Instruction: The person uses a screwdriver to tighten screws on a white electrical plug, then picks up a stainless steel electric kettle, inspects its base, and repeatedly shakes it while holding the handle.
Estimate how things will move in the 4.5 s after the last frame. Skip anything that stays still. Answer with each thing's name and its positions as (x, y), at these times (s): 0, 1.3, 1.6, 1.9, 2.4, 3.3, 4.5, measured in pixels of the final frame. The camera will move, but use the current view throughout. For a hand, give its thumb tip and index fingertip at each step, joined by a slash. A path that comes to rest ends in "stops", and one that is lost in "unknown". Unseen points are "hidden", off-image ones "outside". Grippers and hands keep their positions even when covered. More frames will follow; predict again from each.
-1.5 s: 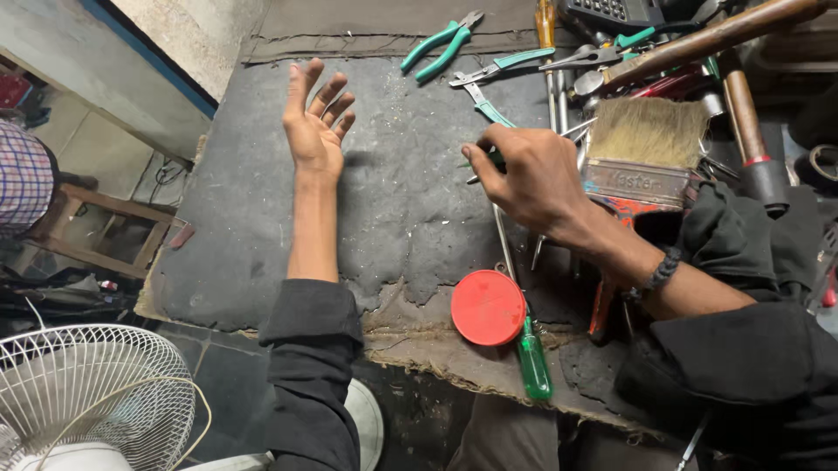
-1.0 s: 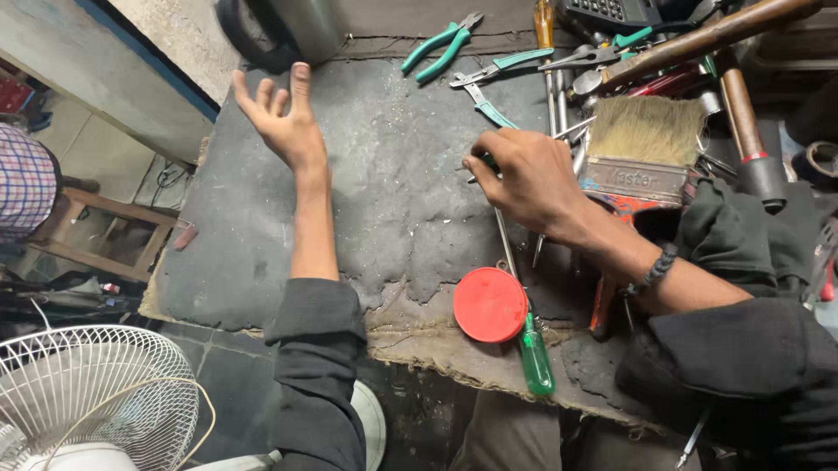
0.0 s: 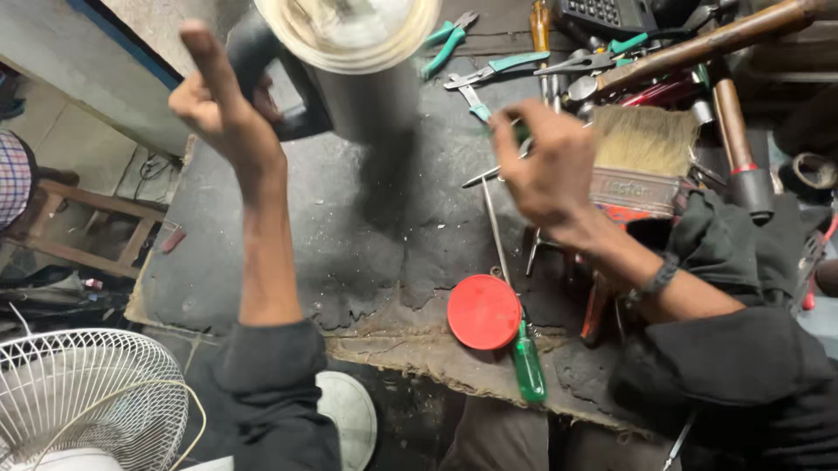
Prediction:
stainless steel electric kettle: (356, 65) (431, 143) (429, 138) (428, 144) (417, 182) (417, 184) (464, 152)
small green tester screwdriver: (519, 132) (508, 101) (510, 96) (508, 101) (517, 90) (509, 152) (550, 175)
left hand: (201, 55)/(263, 95) (306, 183)/(269, 110) (334, 162)/(269, 106) (332, 151)/(278, 96) (345, 118)/(315, 96) (369, 140)/(341, 118) (369, 127)/(331, 101)
right hand: (496, 120)/(503, 119) (535, 105)/(522, 90) (529, 101)/(523, 85) (529, 106)/(521, 95) (536, 94)/(530, 88) (513, 123)/(523, 114) (534, 59)/(534, 117)

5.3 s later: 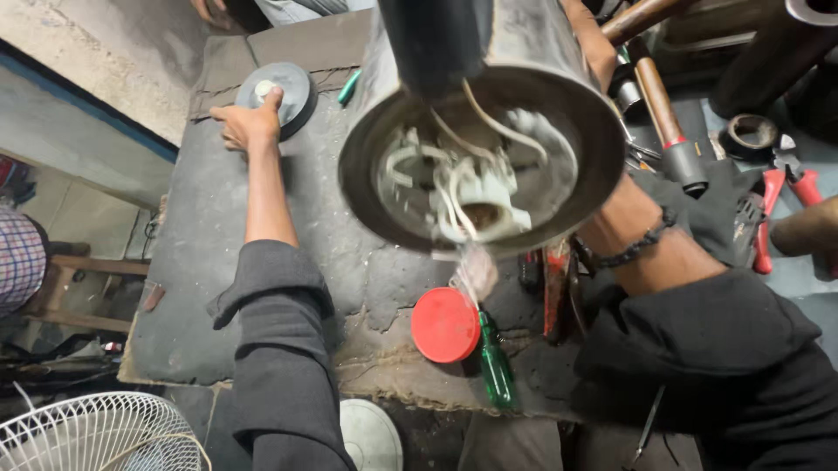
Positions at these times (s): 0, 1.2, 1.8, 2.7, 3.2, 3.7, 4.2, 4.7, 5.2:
stainless steel electric kettle: (478, 118) (478, 105) (414, 128) (508, 100) (683, 66) (479, 84) (399, 145) (402, 132) (396, 144)
round grey kettle power base with cord: (274, 97) (393, 278) (416, 262) (381, 206) (388, 196) (413, 191) (413, 231) (428, 231) (422, 236)
left hand: (284, 76)/(199, 99) (400, 281)/(378, 256) (375, 259)/(363, 228) (344, 170)/(350, 150) (351, 167)/(356, 149) (365, 176)/(375, 155) (371, 164)/(385, 159) (378, 166)/(391, 169) (340, 160)/(366, 158)
right hand: (536, 87)/(511, 97) outside/(577, 32) (532, 27)/(506, 79) (609, 11)/(587, 19) outside outside (439, 88)/(459, 100) (450, 75)/(470, 96) (398, 181)/(425, 154)

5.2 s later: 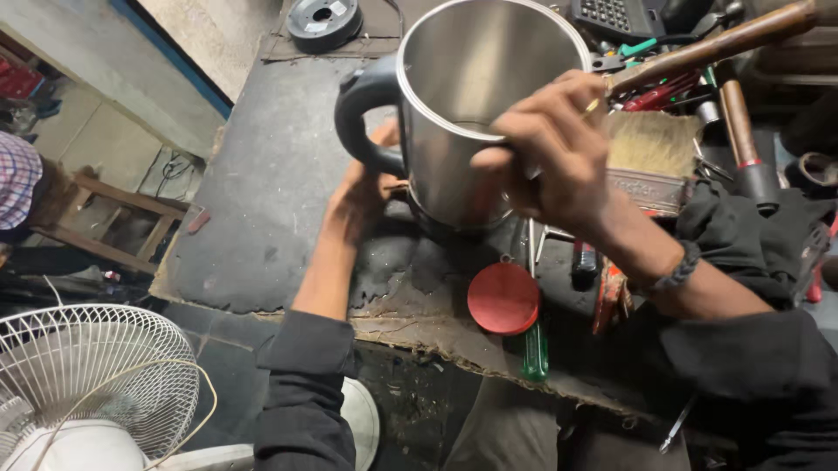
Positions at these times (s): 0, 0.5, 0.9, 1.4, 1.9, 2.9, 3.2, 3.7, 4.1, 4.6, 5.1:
stainless steel electric kettle: (478, 115) (407, 117) (385, 140) (391, 137) (394, 134) (403, 120) (392, 119) (423, 129) (424, 135) (418, 130) (431, 129)
round grey kettle power base with cord: (452, 222) hidden hidden hidden hidden hidden hidden hidden hidden (439, 236) (429, 228)
left hand: (389, 132)/(413, 136) (286, 122)/(314, 117) (317, 104)/(335, 111) (342, 70)/(353, 76) (338, 56)/(345, 57) (323, 40)/(338, 16) (282, 73)/(344, 34) (376, 157)/(386, 139) (375, 158)/(385, 145) (356, 127)/(382, 126) (371, 133)/(388, 126)
right hand: (470, 152)/(503, 131) (389, 224)/(376, 148) (363, 223)/(325, 193) (360, 227)/(326, 196) (356, 224)/(329, 195) (366, 220)/(360, 161) (438, 161)/(419, 112) (519, 113)/(497, 59) (529, 96)/(531, 26) (429, 251)/(429, 188) (527, 77)/(506, 64)

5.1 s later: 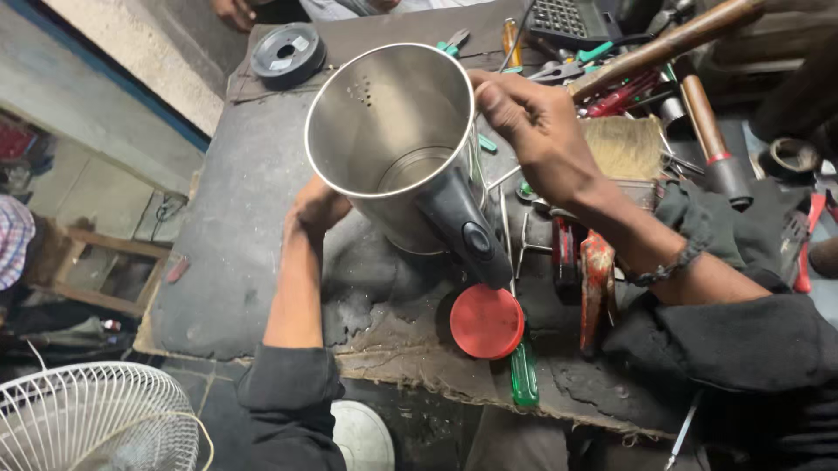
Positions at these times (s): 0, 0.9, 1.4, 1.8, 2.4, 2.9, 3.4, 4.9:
stainless steel electric kettle: (406, 150) (416, 141) (449, 132) (447, 133) (469, 119) (495, 88) (630, 18) (582, 79)
round grey kettle power base with cord: (419, 246) (443, 248) (453, 244) (462, 231) (460, 220) (464, 206) (504, 150) (479, 165)
left hand: (351, 158)/(368, 149) (372, 198)/(382, 172) (412, 223)/(421, 160) (416, 220)/(427, 184) (399, 172)/(413, 143) (417, 157)/(416, 183) (456, 128)/(463, 136) (431, 94)/(423, 75)
right hand: (483, 95)/(465, 82) (491, 136)/(496, 151) (579, 108)/(543, 155) (565, 168)/(524, 193) (595, 162)/(550, 188) (634, 138)/(578, 166) outside/(706, 122) (820, 120)/(688, 175)

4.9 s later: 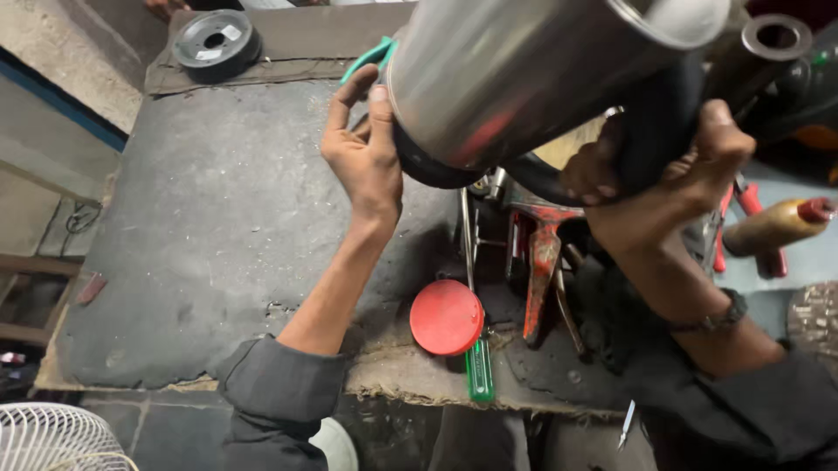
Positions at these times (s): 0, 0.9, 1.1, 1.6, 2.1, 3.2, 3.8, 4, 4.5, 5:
stainless steel electric kettle: (524, 79) (481, 89) (465, 90) (468, 91) (462, 95) (484, 64) (477, 37) (479, 37) (487, 38) (477, 41)
round grey kettle power base with cord: (429, 164) (407, 161) (399, 161) (404, 164) (404, 167) (412, 171) (403, 171) (404, 171) (402, 169) (409, 175)
left hand: (377, 91)/(368, 71) (336, 106)/(401, 72) (334, 103)/(386, 73) (346, 101)/(395, 80) (345, 104)/(393, 81) (354, 109)/(400, 82) (342, 111)/(389, 88) (344, 111)/(391, 90) (342, 110)/(385, 87) (351, 110)/(400, 88)
right hand: (726, 118)/(621, 169) (671, 112)/(566, 143) (646, 106)/(560, 96) (636, 122)/(573, 73) (625, 133)/(542, 148) (619, 143)/(532, 155) (601, 148)/(524, 158) (605, 150)/(526, 172) (620, 159)/(543, 188) (605, 150)/(526, 161)

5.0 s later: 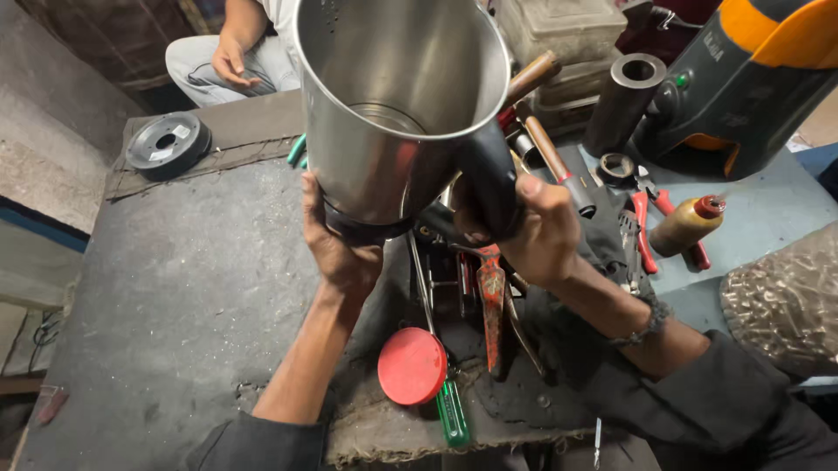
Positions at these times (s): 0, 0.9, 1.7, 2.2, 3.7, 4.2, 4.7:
stainless steel electric kettle: (397, 107) (412, 117) (434, 118) (422, 115) (403, 104) (406, 100) (398, 108)
right hand: (528, 181)/(466, 200) (555, 165)/(499, 193) (588, 158)/(530, 171) (557, 141)/(504, 166) (532, 171)/(469, 187) (538, 177)/(481, 201) (525, 186)/(473, 191)

